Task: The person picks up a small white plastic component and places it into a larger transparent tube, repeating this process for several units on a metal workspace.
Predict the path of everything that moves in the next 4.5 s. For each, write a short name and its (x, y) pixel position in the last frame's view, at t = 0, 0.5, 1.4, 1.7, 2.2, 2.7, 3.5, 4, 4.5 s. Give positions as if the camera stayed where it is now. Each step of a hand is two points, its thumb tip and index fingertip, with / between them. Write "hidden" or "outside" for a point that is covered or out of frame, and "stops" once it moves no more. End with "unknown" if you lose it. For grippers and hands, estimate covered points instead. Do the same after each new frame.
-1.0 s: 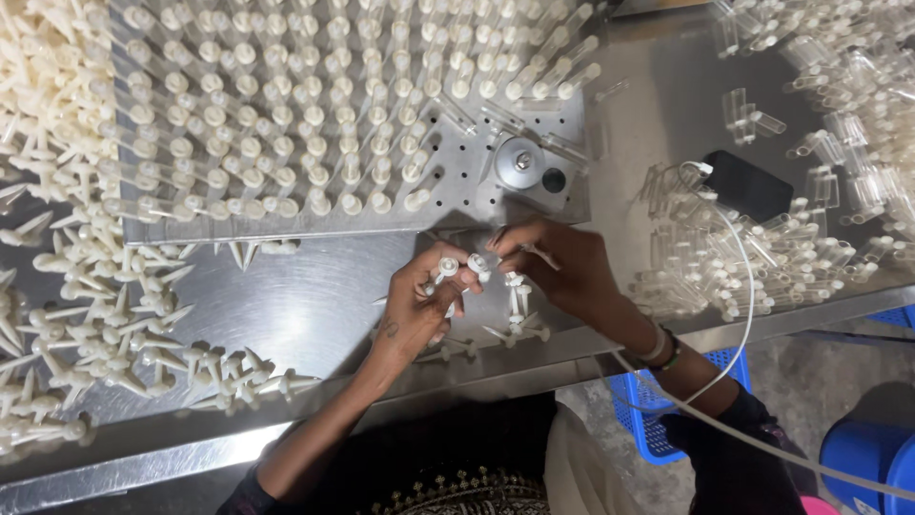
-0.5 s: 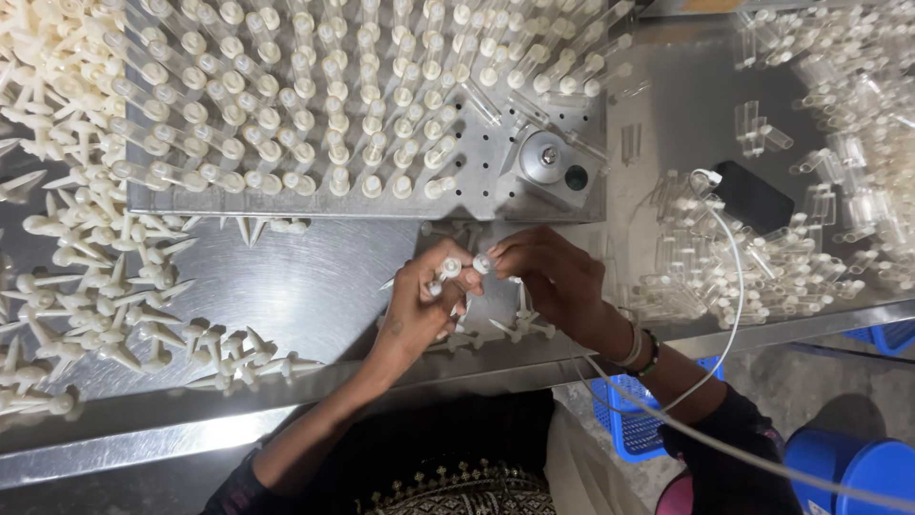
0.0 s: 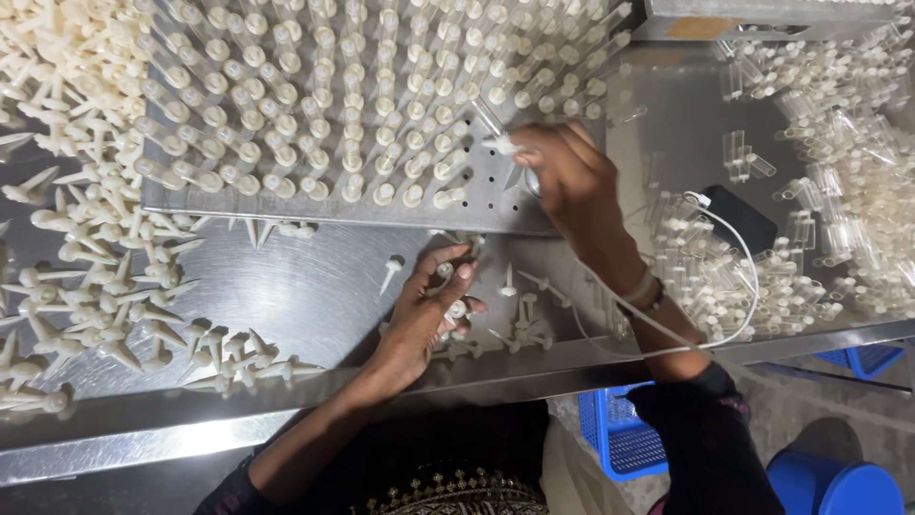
white plastic nozzle: (503, 145) (491, 139) (468, 129) stops
white plastic nozzle: (456, 309) (444, 294) (471, 282) (488, 286) (483, 280) (473, 159) stops
white plastic nozzle: (445, 270) (458, 279) (442, 308) (445, 311) (449, 310) (454, 283) (455, 287) (456, 290) (467, 288)
clear tube: (520, 149) (506, 138) (481, 118) stops
clear tube: hidden hidden (595, 207) (604, 208) (503, 273) (488, 158) (480, 150) stops
left hand: (466, 269)/(468, 256) (477, 306)/(482, 275) (484, 294)/(487, 266) (486, 297)/(488, 289) (463, 305)/(477, 281) (473, 283)/(483, 272) (447, 329)/(463, 301) (479, 307)/(476, 288) (472, 297)/(477, 281)
right hand: (537, 148)/(526, 143) (520, 116)/(510, 92) (589, 216)/(591, 196) (592, 218)/(590, 196) (510, 274)/(506, 261) (496, 159)/(480, 147) (591, 176)/(577, 166) (628, 171)/(600, 148) (607, 181)/(613, 138)

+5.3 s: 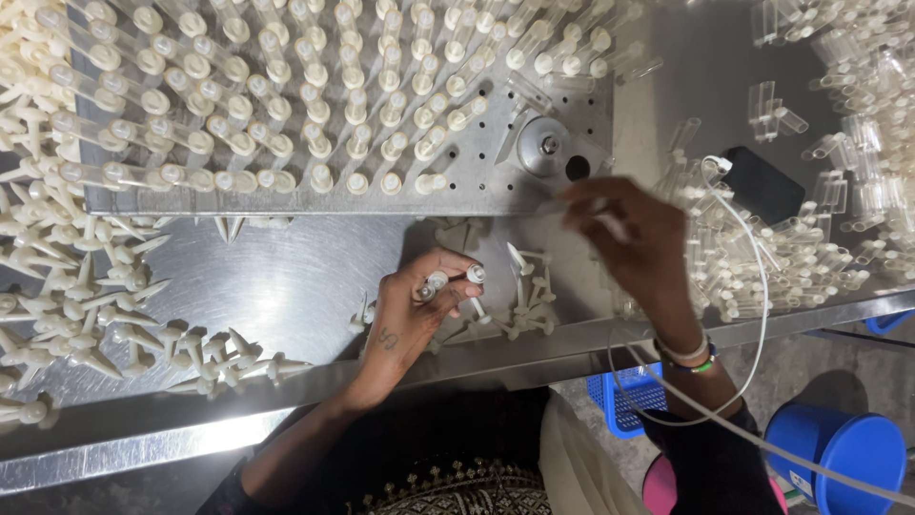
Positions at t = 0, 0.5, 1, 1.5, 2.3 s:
white plastic nozzle: (476, 275) (476, 271) (458, 260) (466, 285) (471, 276)
clear tube: (560, 206) (490, 267) (522, 225) (613, 172) (488, 274)
left hand: (475, 288)/(474, 274) (463, 284)/(474, 265) (446, 276)/(454, 264) (463, 307)/(459, 271) (469, 288)/(477, 277)
right hand: (567, 210)/(567, 188) (509, 267)/(499, 263) (541, 231)/(532, 226) (617, 179)/(626, 163) (497, 278)/(486, 264)

